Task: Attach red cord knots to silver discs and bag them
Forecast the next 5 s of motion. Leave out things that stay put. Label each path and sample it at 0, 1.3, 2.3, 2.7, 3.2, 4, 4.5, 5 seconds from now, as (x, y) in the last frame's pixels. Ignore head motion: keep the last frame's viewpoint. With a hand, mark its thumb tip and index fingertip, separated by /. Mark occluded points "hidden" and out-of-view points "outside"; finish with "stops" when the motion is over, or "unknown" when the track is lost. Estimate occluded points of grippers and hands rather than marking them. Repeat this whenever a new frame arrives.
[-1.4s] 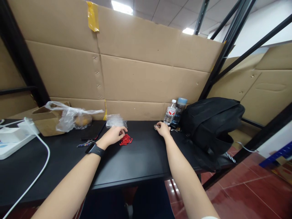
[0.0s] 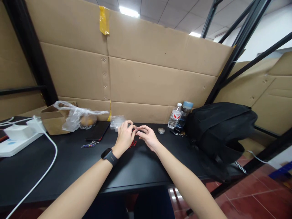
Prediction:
silver disc: (137, 130) (146, 136) (148, 144) stops
silver disc: hidden hidden (159, 127) (137, 129) (138, 130) (139, 131) (141, 135) (144, 136)
red cord knot: (136, 129) (147, 135) (150, 143) stops
red cord knot: hidden hidden (139, 135) (136, 129) (136, 129) (138, 131) (141, 137) (146, 135)
left hand: (135, 130)/(136, 129) (137, 141)/(137, 139) (138, 134)/(139, 134) (136, 130)/(136, 131) (136, 130)/(136, 131) (137, 129)/(137, 130) (139, 136)/(140, 134) (121, 137)/(125, 135)
right hand: (138, 133)/(139, 129) (146, 132)/(146, 134) (157, 129)/(157, 125) (138, 134)/(139, 127) (137, 135)/(139, 130) (140, 131)/(140, 132) (141, 135)/(142, 137) (145, 136)/(144, 136)

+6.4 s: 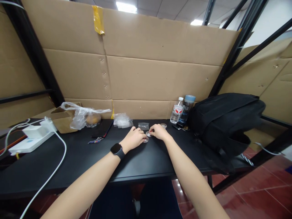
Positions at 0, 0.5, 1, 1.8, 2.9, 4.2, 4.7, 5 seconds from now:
silver disc: (146, 140) (141, 127) (142, 127) (149, 130) (149, 134) (147, 137) (144, 136) (145, 129)
silver disc: (148, 134) (143, 127) (142, 126) (149, 130) (149, 134) (147, 137) (145, 136) (145, 129)
red cord knot: (142, 132) (140, 127) (140, 127) (150, 130) hidden hidden hidden hidden
red cord knot: (150, 132) (145, 127) (143, 126) (151, 129) (150, 132) hidden hidden hidden
small clear plastic bag: (143, 126) (143, 126) (144, 127) (145, 129) (142, 130) (145, 131) (144, 134) (145, 128)
left hand: (146, 139)/(146, 139) (140, 128)/(141, 129) (140, 126)/(142, 127) (143, 138)/(146, 135) (144, 140)/(149, 140) (142, 141)/(147, 141) (138, 135)/(141, 133) (140, 130)/(140, 131)
right hand: (150, 134)/(149, 133) (144, 127)/(145, 127) (142, 129)/(142, 123) (150, 134)/(149, 129) (148, 138)/(150, 134) (145, 130)/(147, 125) (150, 138)/(148, 132) (149, 130)/(150, 131)

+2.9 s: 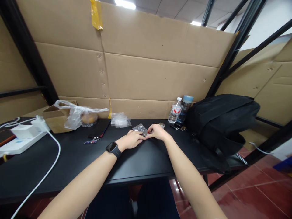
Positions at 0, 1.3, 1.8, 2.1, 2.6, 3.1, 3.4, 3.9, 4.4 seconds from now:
silver disc: (147, 134) (145, 136) (143, 136) (143, 129) (144, 127) (144, 132) (145, 133) (146, 137) (143, 129)
silver disc: (148, 134) (146, 136) (143, 136) (144, 129) (145, 127) (145, 132) (145, 133) (146, 137) (143, 129)
small clear plastic bag: (140, 130) (143, 131) (143, 134) (143, 128) (144, 125) (144, 132) (144, 133) (145, 136) (143, 129)
left hand: (142, 140)/(147, 140) (141, 141)/(146, 141) (136, 135)/(140, 133) (138, 130)/(138, 131) (141, 131)/(139, 122) (140, 131)/(142, 129) (140, 135)/(141, 135) (138, 133)/(140, 129) (128, 130)/(130, 131)
right hand: (146, 138)/(148, 134) (143, 130)/(146, 125) (148, 138)/(146, 131) (148, 130)/(148, 130) (148, 128)/(150, 121) (148, 128)/(147, 127) (147, 137)/(145, 131) (147, 134)/(146, 131) (145, 132)/(144, 129)

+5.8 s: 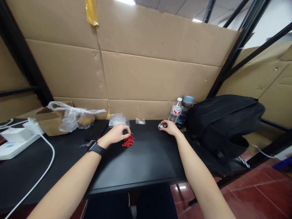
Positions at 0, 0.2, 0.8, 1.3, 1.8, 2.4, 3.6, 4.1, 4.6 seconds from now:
silver disc: (161, 127) (156, 122) (138, 128) (137, 129) (138, 128) (139, 130) (146, 137) stops
silver disc: hidden hidden hidden hidden hidden hidden hidden (161, 127) (147, 124)
red cord knot: (131, 134) (136, 130) (136, 128) (136, 129) (137, 128) (139, 130) (147, 135) stops
left hand: (130, 135)/(130, 135) (135, 132)/(133, 132) (137, 129)/(137, 129) (136, 129)/(137, 130) (136, 129)/(137, 130) (137, 131)/(138, 132) (128, 136)/(128, 137) (131, 131)/(131, 130) (134, 127)/(134, 128)
right hand: (162, 128)/(161, 124) (156, 127)/(155, 121) (138, 134)/(138, 125) (137, 135)/(140, 130) (139, 130)/(138, 129) (140, 132)/(140, 133) (154, 130)/(154, 128) (160, 129)/(160, 127) (148, 130)/(148, 123)

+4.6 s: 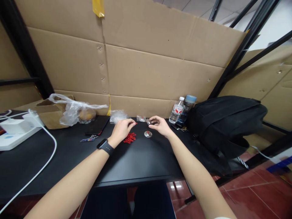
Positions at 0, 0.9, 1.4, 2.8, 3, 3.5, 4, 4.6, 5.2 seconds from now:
silver disc: (148, 134) (148, 134) (148, 134) (147, 135) (145, 134) (141, 127) (141, 129) (143, 128) (149, 123)
silver disc: (149, 122) (140, 124) (140, 124) (140, 131) (140, 130) (140, 127) (141, 129) (143, 128) (149, 123)
red cord knot: (148, 133) hidden hidden (148, 133) (147, 132) (142, 127) (142, 129) (142, 129) (147, 125)
red cord knot: (136, 123) (139, 123) (139, 124) (138, 130) (139, 130) (139, 127) (140, 129) (141, 129) (147, 125)
left hand: (136, 124)/(136, 125) (138, 124)/(139, 125) (139, 125)/(140, 126) (140, 130)/(140, 131) (139, 129)/(140, 131) (139, 127)/(140, 127) (140, 129)/(142, 129) (136, 129)/(140, 126) (121, 122)/(122, 123)
right hand: (149, 127)/(150, 121) (140, 130)/(141, 123) (142, 125)/(141, 126) (149, 137)/(148, 135) (147, 133)/(146, 133) (141, 128)/(143, 127) (142, 126)/(140, 124) (142, 128)/(142, 123) (148, 125)/(148, 120)

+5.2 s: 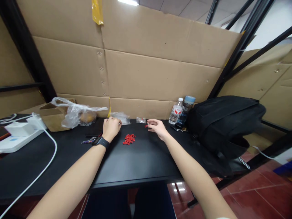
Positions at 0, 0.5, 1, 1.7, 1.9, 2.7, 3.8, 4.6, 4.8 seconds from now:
silver disc: (148, 124) (152, 122) (154, 127) (154, 138) (152, 137) (148, 136) (146, 132) (146, 130) (145, 128)
silver disc: (148, 124) (152, 122) (154, 127) (154, 138) (152, 137) (148, 136) (146, 132) (146, 130) (145, 128)
red cord knot: (146, 126) (149, 124) (156, 127) (155, 135) (154, 134) hidden (148, 132) (147, 129) (146, 128)
small clear plastic bag: (123, 119) (139, 129) (149, 134) (146, 131) (146, 131) (146, 132) (146, 132) (146, 130) (145, 128)
left hand: (121, 123)/(121, 125) (134, 127)/(135, 128) (148, 144)/(150, 141) (147, 145)/(151, 142) (147, 145)/(151, 142) (145, 143)/(148, 142) (140, 134)/(143, 132) (141, 131)/(141, 132) (140, 129)/(140, 131)
right hand: (147, 126)/(147, 122) (151, 123)/(151, 119) (156, 132)/(153, 128) (154, 141)/(155, 138) (155, 140)/(153, 137) (146, 131)/(147, 124) (152, 135)/(146, 130) (148, 127)/(147, 126) (147, 129)/(145, 125)

